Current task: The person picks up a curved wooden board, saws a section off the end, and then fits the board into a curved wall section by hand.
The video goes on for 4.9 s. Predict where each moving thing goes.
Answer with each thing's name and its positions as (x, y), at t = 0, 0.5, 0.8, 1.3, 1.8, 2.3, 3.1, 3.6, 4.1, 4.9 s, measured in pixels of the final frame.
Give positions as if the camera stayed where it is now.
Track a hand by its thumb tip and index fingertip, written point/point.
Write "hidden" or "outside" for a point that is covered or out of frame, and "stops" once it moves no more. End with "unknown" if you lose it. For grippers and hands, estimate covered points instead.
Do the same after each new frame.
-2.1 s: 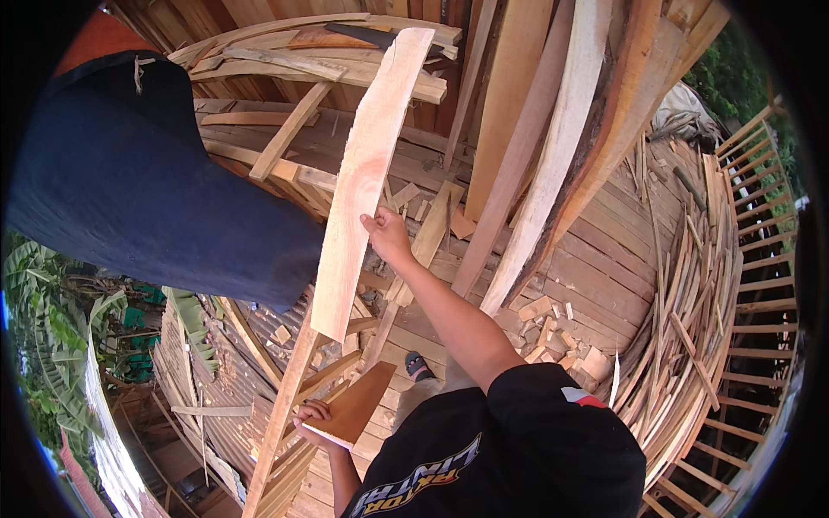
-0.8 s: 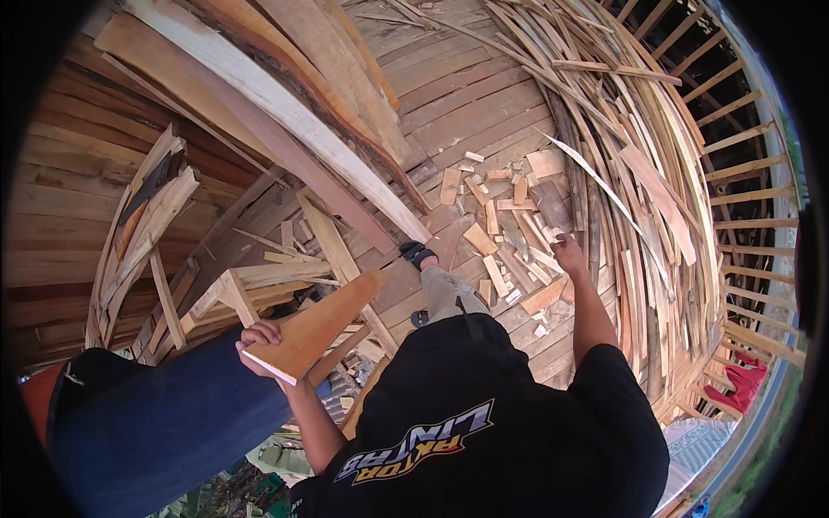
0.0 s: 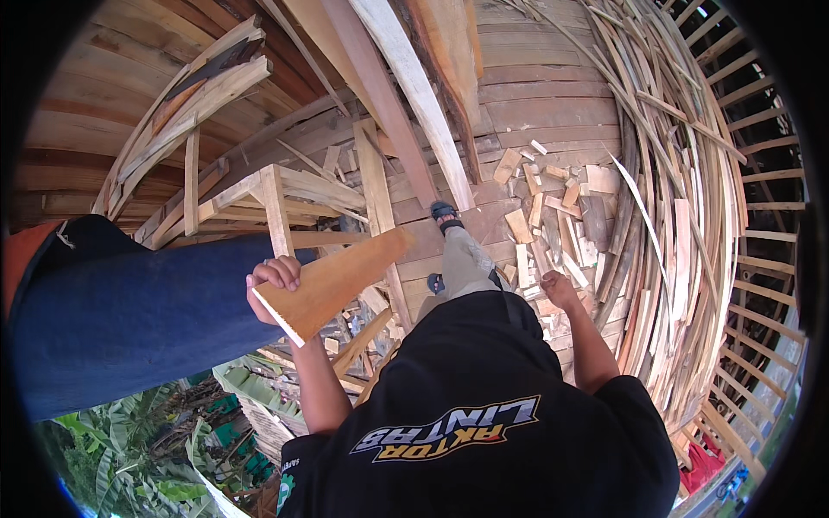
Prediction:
orange-brown wooden board with sawn end: (337, 281) (377, 237) (441, 175) (568, 21) outside outside outside outside outside outside
left hand: (249, 276)/(279, 289) (306, 208)/(330, 234) (375, 132)/(397, 159) outside outside outside outside outside outside outside
right hand: (541, 283)/(546, 279) (539, 314)/(543, 312) (550, 270)/(550, 268) (602, 262)/(600, 263) (607, 221)/(605, 222) (600, 103)/(598, 106) (606, 29)/(606, 33) outside outside outside

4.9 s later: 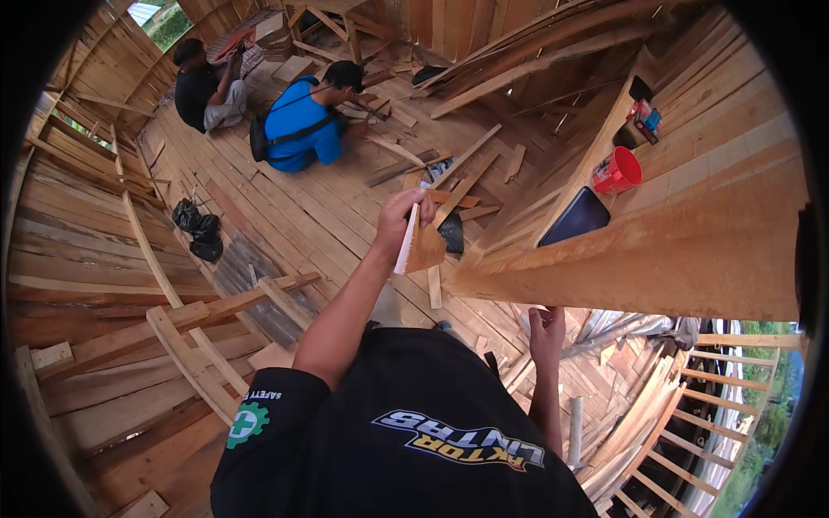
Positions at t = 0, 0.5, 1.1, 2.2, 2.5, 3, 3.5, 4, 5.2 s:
orange-brown wooden board with sawn end: (424, 245) (467, 142) (518, 148) (531, 168) (541, 180) (552, 174) (549, 170) stops
left hand: (419, 189)/(421, 217) (488, 110)/(479, 126) (549, 120)/(542, 126) (575, 139)/(565, 148) (583, 145)/(575, 155) (590, 163)/(599, 158) (580, 183)/(601, 150) stops
right hand: (535, 311)/(544, 299) (530, 333)/(540, 342) (455, 226)/(473, 228) (524, 208)/(535, 217) (534, 227)/(543, 234) (566, 206)/(580, 216) (567, 204)/(582, 209) (564, 200)/(580, 201) (571, 203)/(585, 205)

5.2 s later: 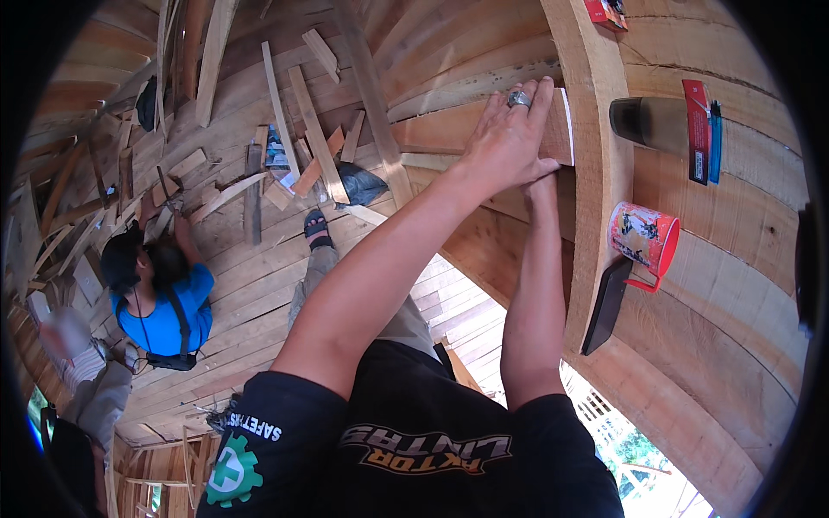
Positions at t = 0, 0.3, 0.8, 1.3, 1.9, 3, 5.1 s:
orange-brown wooden board with sawn end: (453, 129) (452, 131) (469, 140) (467, 138) (460, 133) (464, 130) (441, 179)
left hand: (552, 160)/(542, 76) (553, 162)/(546, 80) (554, 188)/(559, 115) (556, 178)/(557, 104) (555, 168)/(549, 91) (551, 163)/(550, 78) unknown
right hand: (515, 144)/(526, 122) (516, 150)/(528, 128) (525, 165)/(536, 144) (527, 163)/(537, 143) (526, 154)/(536, 134) (513, 142)/(525, 123) (519, 201)/(508, 164)

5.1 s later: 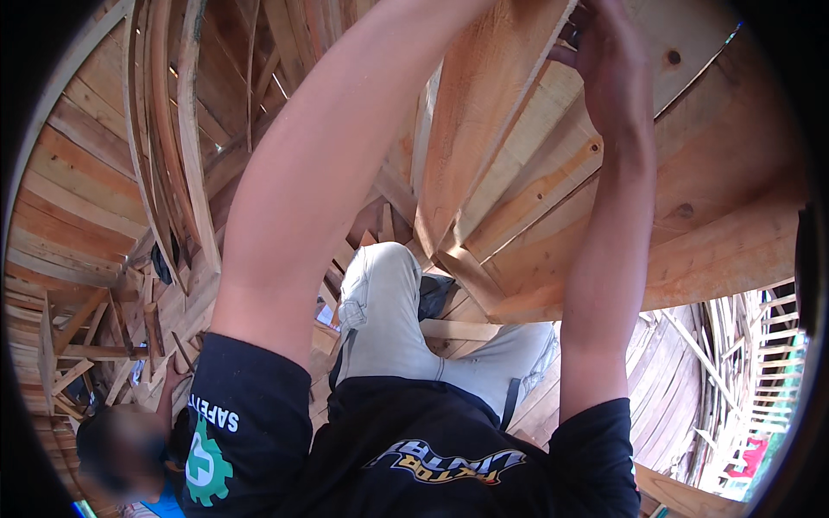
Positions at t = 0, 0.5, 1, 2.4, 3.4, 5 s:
orange-brown wooden board with sawn end: (482, 91) (481, 92) (477, 86) (518, 46) (524, 27) (508, 52)
right hand: outside (528, 8)/(535, 21) (520, 11)/(535, 30) (533, 26)/(550, 41) (531, 33)/(546, 45) outside

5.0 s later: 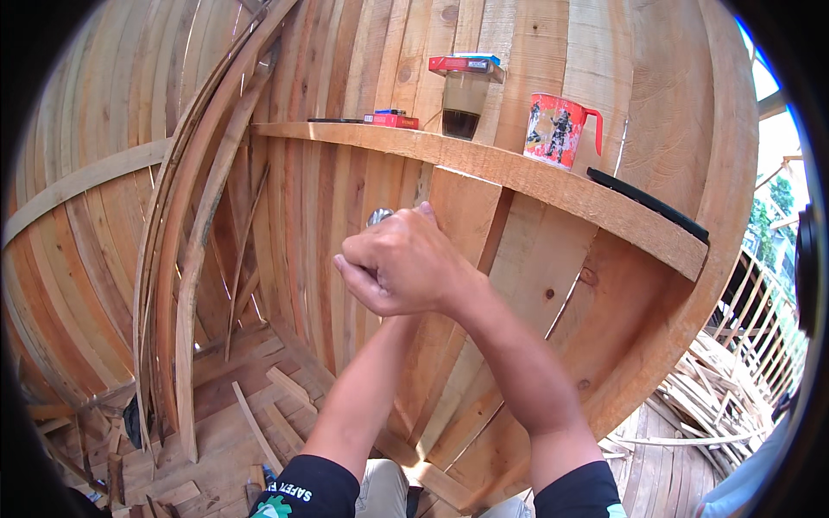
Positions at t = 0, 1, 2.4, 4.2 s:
orange-brown wooden board with sawn end: (443, 330) (457, 309) (450, 315) (425, 303)
left hand: (446, 210)/(424, 197) (455, 225)/(437, 210) (439, 219)/(439, 221) (428, 141)/(439, 144)
right hand: (363, 255)/(389, 265) (408, 215)/(425, 216) (376, 252)/(387, 255) (604, 370)/(618, 358)

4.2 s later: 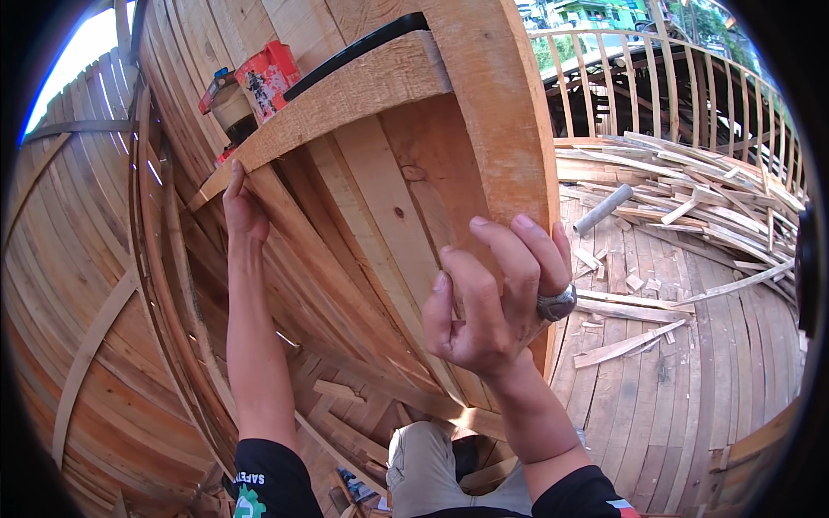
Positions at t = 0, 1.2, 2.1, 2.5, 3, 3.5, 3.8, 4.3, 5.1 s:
orange-brown wooden board with sawn end: (324, 278) (325, 282) (320, 280) (323, 276) (324, 274) (314, 283) (264, 324) (255, 317) (284, 351)
left hand: (233, 160)/(254, 149) (233, 168)/(250, 168) (241, 171)/(260, 171) (223, 164)/(249, 191) (227, 164)/(263, 181) (261, 184)/(262, 172) (190, 249)/(188, 239) (188, 258)/(196, 244) (282, 360)/(266, 341)
right hand: (455, 280)/(451, 261) (457, 272)/(453, 263) (469, 267)/(460, 259) (475, 266)/(464, 260) (477, 265)/(469, 254) (478, 255)/(469, 245) (477, 248)/(468, 237) (488, 263)/(486, 248) (497, 430)/(486, 381)

